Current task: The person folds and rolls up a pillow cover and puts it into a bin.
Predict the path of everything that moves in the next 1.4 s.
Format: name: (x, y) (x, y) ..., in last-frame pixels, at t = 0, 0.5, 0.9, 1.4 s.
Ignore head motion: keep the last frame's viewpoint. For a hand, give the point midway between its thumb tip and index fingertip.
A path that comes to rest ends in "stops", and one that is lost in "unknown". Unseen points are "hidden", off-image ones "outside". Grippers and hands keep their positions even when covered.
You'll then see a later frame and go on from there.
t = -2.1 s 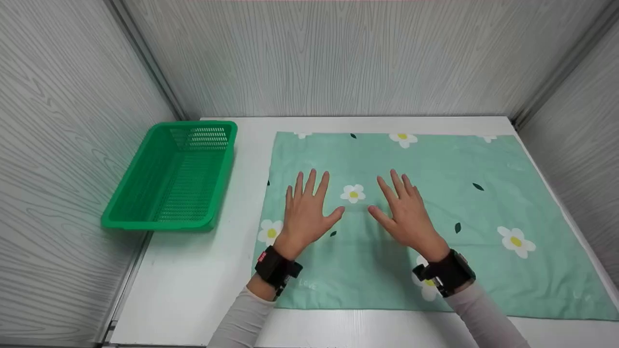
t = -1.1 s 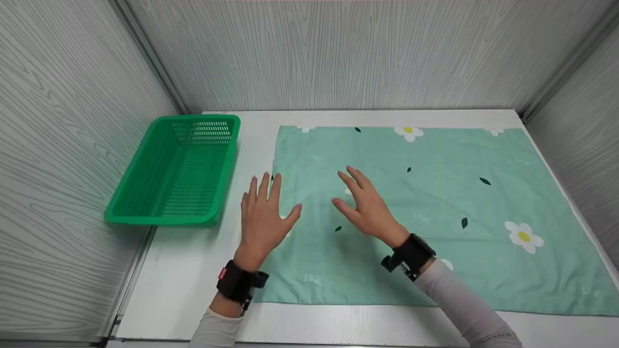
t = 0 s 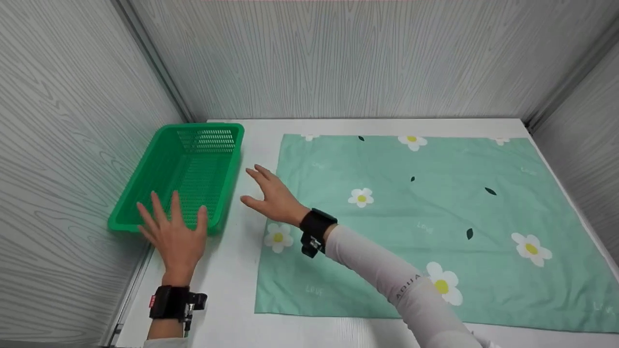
left hand: (185, 196) (148, 219) stops
right hand: (242, 178) (220, 175) (219, 182) (221, 181)

